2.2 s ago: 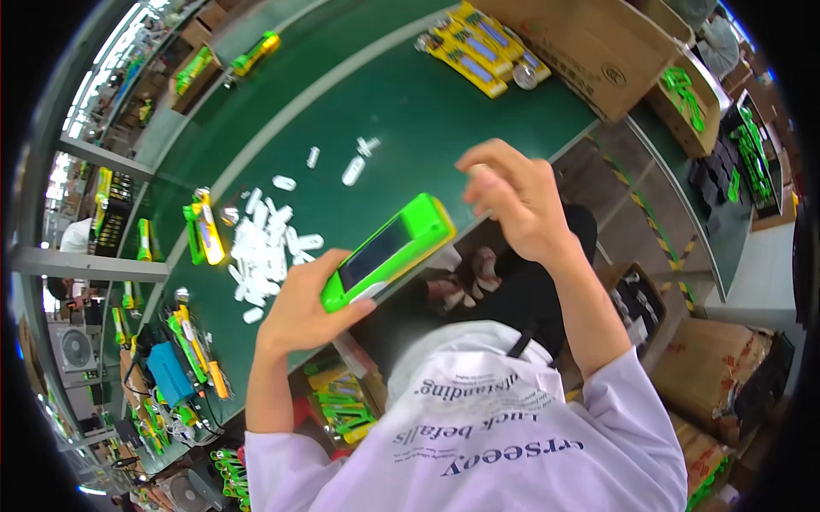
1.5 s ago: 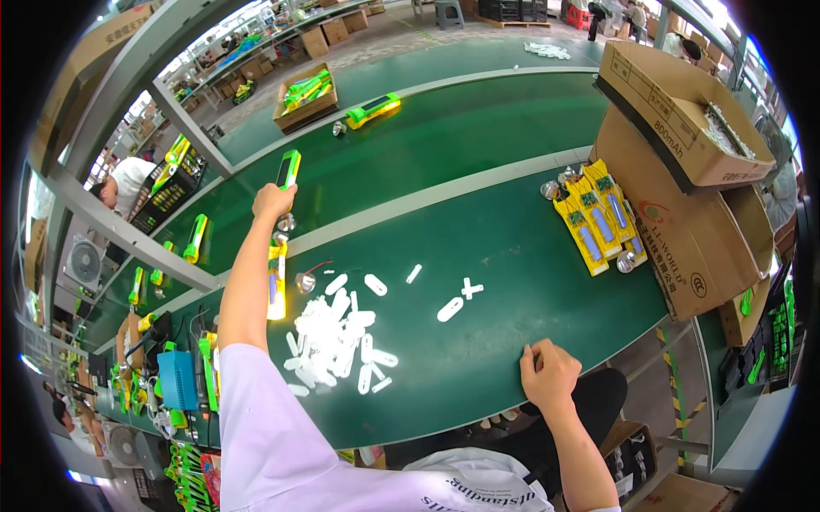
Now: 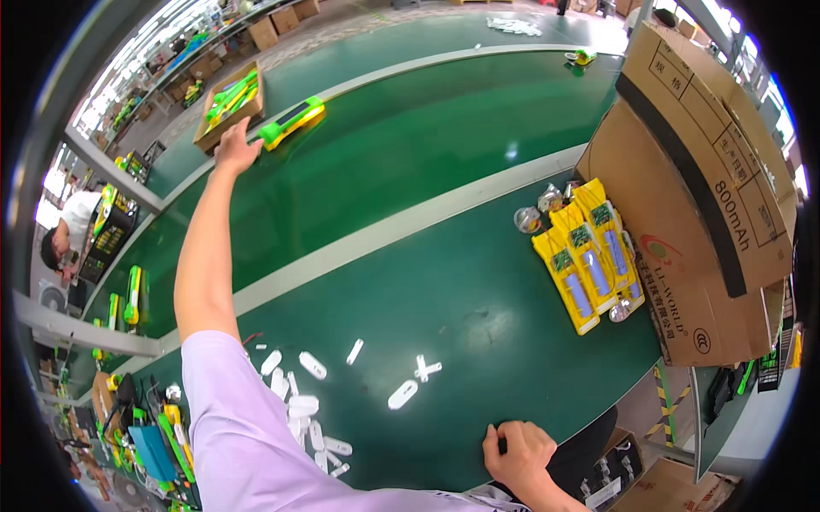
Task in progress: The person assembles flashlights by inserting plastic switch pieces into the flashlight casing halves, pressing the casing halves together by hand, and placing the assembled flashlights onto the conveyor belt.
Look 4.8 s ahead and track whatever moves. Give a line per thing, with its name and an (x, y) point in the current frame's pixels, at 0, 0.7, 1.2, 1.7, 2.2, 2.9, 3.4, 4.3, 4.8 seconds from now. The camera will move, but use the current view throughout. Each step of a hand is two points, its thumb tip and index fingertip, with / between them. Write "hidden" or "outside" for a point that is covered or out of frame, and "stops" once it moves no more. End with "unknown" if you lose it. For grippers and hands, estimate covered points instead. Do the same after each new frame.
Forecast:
green and yellow flashlight: (292, 123) (295, 148) (476, 444) outside outside outside outside stops
left hand: (258, 143)/(244, 120) (279, 163)/(272, 146) (423, 435)/(484, 406) (460, 508)/(521, 505) outside/(452, 481) outside/(451, 485) outside/(457, 501) outside/(461, 491) outside/(469, 491)
right hand: (494, 431)/(504, 439) (486, 427)/(498, 437) (510, 418)/(494, 423) (515, 481)/(478, 497) (488, 500)/(466, 476) (508, 502)/(482, 485) outside/(483, 489) outside/(474, 498) outside/(478, 498)

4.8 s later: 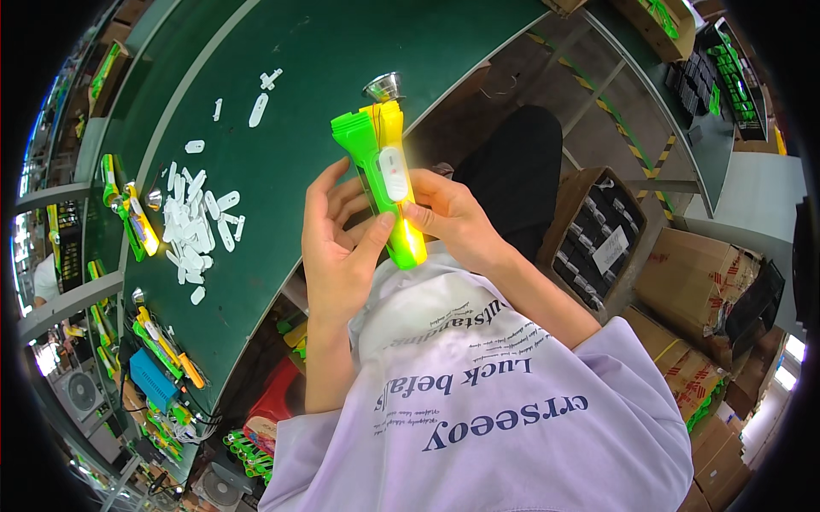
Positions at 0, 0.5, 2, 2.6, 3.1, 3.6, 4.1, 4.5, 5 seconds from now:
green and yellow flashlight: (383, 186) (387, 197) (415, 212) (411, 213) (423, 209) (421, 209) (412, 209) (420, 209) (430, 207)
white plastic switch piece: hidden hidden hidden hidden hidden (231, 230) (288, 227) (322, 209) (397, 206)
left hand: (390, 214)/(347, 161) (395, 221)/(356, 168) (420, 212)/(411, 185) (412, 211)/(409, 189) (214, 227)/(210, 226) (221, 233)/(219, 233) (283, 244)/(282, 207) (317, 228)/(314, 202) (409, 226)/(386, 194)
right hand: (398, 206)/(382, 186) (399, 223)/(383, 193) (412, 266)/(391, 232) (398, 254)/(394, 224) (402, 257)/(405, 228) (401, 254)/(413, 227) (395, 264)/(398, 218) (401, 276)/(399, 212) (417, 271)/(403, 201)

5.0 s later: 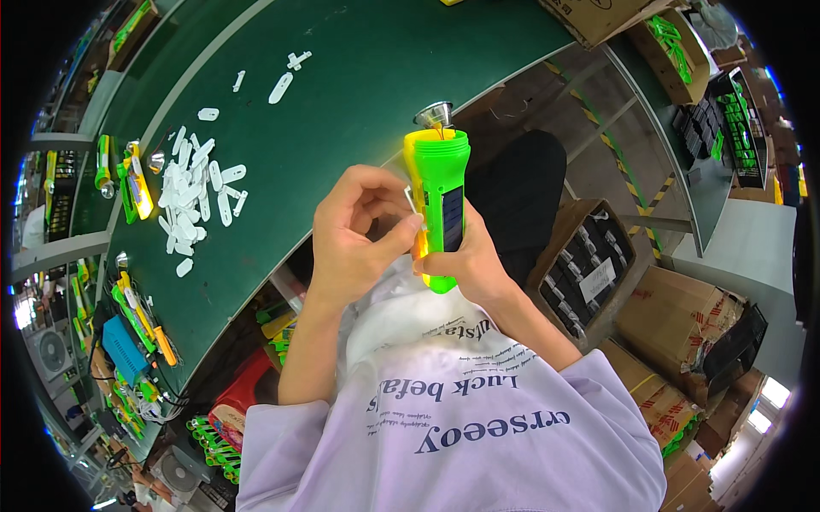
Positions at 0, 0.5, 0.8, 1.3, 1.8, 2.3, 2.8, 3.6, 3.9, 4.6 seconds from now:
green and yellow flashlight: (438, 209) (449, 208) (444, 215) (439, 213) (427, 212) (421, 213) (420, 219) (421, 241) (440, 246) (460, 226)
white plastic switch piece: (410, 201) (432, 198) (431, 205) (429, 208) (417, 213) (408, 229) (408, 239) (433, 229) (455, 232) (479, 216)
left hand: (419, 223)/(401, 187) (433, 218)/(429, 207) (438, 209)/(432, 193) (422, 183)/(422, 201) (440, 193)/(420, 190) (443, 201)/(415, 178) (441, 216)/(411, 194) (397, 218)/(430, 198) (427, 219)/(451, 213) unknown
right hand: (417, 270)/(412, 199) (429, 265)/(425, 199) (436, 266)/(430, 195) (428, 264)/(419, 205) (413, 253)/(430, 221) (406, 270)/(426, 236) (410, 274)/(430, 244) (444, 284)/(409, 277) (447, 280)/(424, 288) (462, 262)/(431, 245)

